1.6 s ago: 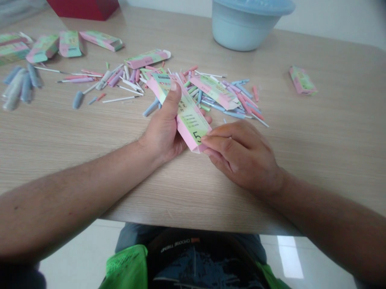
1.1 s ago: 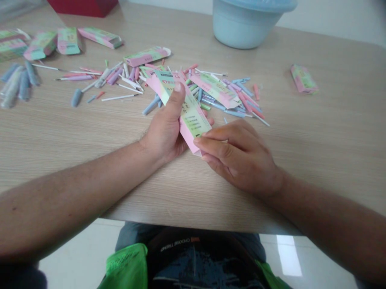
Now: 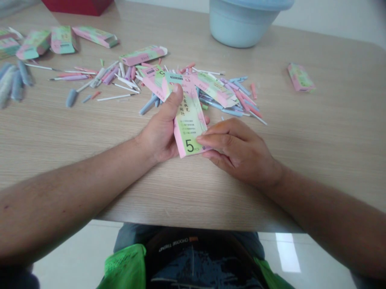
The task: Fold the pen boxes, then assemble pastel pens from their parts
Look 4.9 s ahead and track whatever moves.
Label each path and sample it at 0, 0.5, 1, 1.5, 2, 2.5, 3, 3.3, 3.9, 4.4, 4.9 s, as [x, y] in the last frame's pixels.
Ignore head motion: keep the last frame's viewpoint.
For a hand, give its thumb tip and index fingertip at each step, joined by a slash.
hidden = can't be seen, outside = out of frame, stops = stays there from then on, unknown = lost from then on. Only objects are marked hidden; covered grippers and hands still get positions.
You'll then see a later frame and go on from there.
pink and green pen box: [187, 117] [186, 115] [186, 106] [205, 113] [208, 105] [250, 74] [340, 69] [313, 82] [308, 81] [307, 79] [315, 77]
left hand: [183, 80]/[205, 106] [183, 80]/[204, 108] [203, 98]/[206, 99] [208, 106]/[203, 112] [203, 104]/[202, 109] [200, 117]/[196, 113] [200, 131]/[200, 130] [201, 133]/[200, 136] [200, 139]/[197, 144] [200, 140]/[198, 146] [202, 142]/[203, 144]
right hand: [205, 153]/[198, 144] [206, 153]/[201, 140] [195, 156]/[198, 113] [214, 136]/[205, 129] [234, 117]/[207, 126] [263, 94]/[245, 95] [327, 88]/[336, 86] [310, 94]/[321, 95] [307, 96]/[314, 91] [310, 98]/[310, 93] [297, 90]/[298, 80]

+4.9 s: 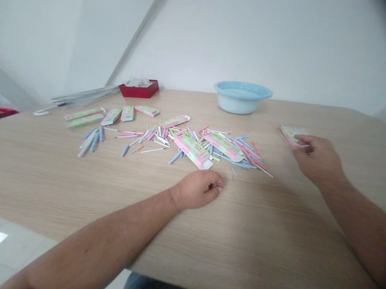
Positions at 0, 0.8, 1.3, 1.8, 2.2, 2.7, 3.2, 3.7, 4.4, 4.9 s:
pink and green pen box: [175, 121] [175, 121] [175, 121] [178, 121] [176, 117] [217, 136] [244, 157] [241, 179] [248, 170] [247, 171]
left hand: [218, 190]/[220, 192] [220, 193]/[221, 195] [184, 132]/[186, 132] [173, 128]/[171, 117] [172, 124]/[167, 114] [202, 151]/[201, 131] [229, 176]/[229, 151] [232, 179]/[235, 173] [230, 174]/[236, 167] [238, 190]/[236, 166]
right hand: [294, 147]/[293, 139] [279, 169]/[279, 167] [278, 168]/[278, 168] [278, 170]/[277, 168] [278, 169]/[276, 167] [277, 163]/[274, 160] [241, 157]/[238, 155] [241, 174]/[242, 173] [254, 159]/[251, 163] [256, 159]/[253, 165]

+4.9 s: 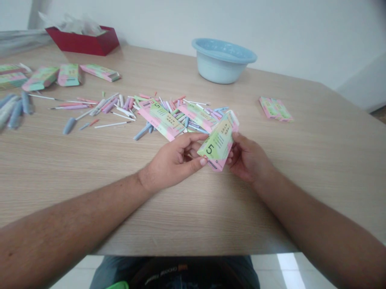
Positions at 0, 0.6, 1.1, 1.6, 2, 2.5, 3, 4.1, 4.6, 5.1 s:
pink and green pen box: [219, 142] [211, 150] [224, 147] [208, 153] [203, 158] [206, 151] [205, 149] [205, 149] [206, 149] [208, 155]
left hand: [208, 163]/[209, 139] [202, 148]/[223, 149] [208, 177]/[219, 139] [211, 152]/[206, 155] [214, 168]/[210, 151] [202, 166]/[208, 137] [197, 161]/[205, 136] [197, 161]/[204, 136] [200, 166]/[200, 137] [208, 151]/[207, 148]
right hand: [230, 130]/[227, 138] [223, 141]/[219, 133] [216, 154]/[214, 154] [212, 155]/[209, 146] [208, 156]/[205, 150] [238, 144]/[226, 129] [224, 149]/[217, 135] [217, 154]/[216, 139] [222, 154]/[219, 126] [216, 147]/[219, 127]

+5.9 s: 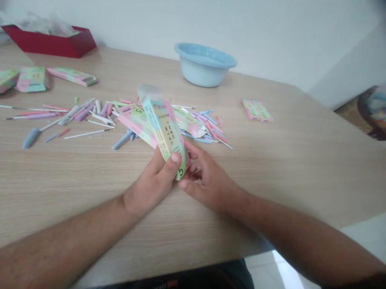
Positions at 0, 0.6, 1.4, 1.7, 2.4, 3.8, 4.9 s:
pink and green pen box: [221, 109] [236, 83] [243, 106] [241, 105] [240, 110] stops
pink and green pen box: [138, 124] [138, 124] [138, 124] [138, 124] [136, 128] [181, 127] [159, 155]

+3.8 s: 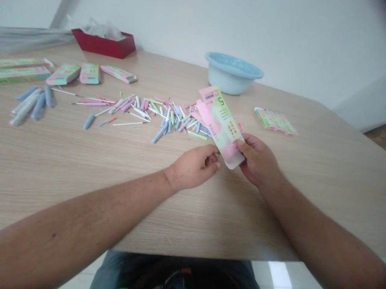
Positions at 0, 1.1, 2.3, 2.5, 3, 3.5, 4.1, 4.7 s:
pink and green pen box: [221, 127] [206, 147] [225, 181] [227, 153] [229, 158] [225, 156] [216, 154] [220, 152]
left hand: [218, 165]/[220, 161] [211, 138]/[218, 142] [227, 180]/[223, 184] [224, 158]/[220, 158] [216, 139]/[232, 152] [221, 145]/[221, 144] [226, 145]/[215, 143] [219, 141]/[217, 142]
right hand: [233, 141]/[232, 138] [210, 166]/[210, 174] [232, 152]/[228, 147] [243, 132]/[235, 137] [221, 161]/[214, 168] [218, 161]/[214, 167] [202, 173]/[205, 177] [211, 165]/[205, 170]

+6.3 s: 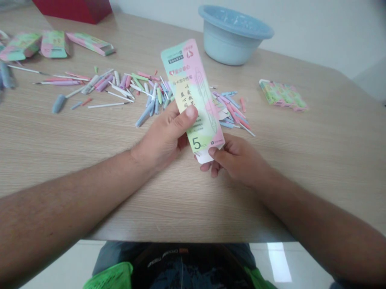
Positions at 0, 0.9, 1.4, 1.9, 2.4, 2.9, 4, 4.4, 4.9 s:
pink and green pen box: [193, 102] [186, 126] [188, 123] stops
left hand: [211, 100]/[216, 104] [174, 92]/[202, 113] [180, 99]/[206, 115] [169, 92]/[200, 111] [174, 92]/[202, 110] [169, 95]/[201, 111] [172, 92]/[201, 97] [171, 95]/[200, 92] [178, 92]/[203, 108]
right hand: [202, 151]/[202, 153] [204, 154]/[213, 152] [215, 149]/[218, 155] [217, 148]/[221, 149] [208, 171]/[191, 166] [203, 174]/[189, 161] [212, 159]/[200, 156] [211, 157]/[201, 158] [207, 158]/[206, 157]

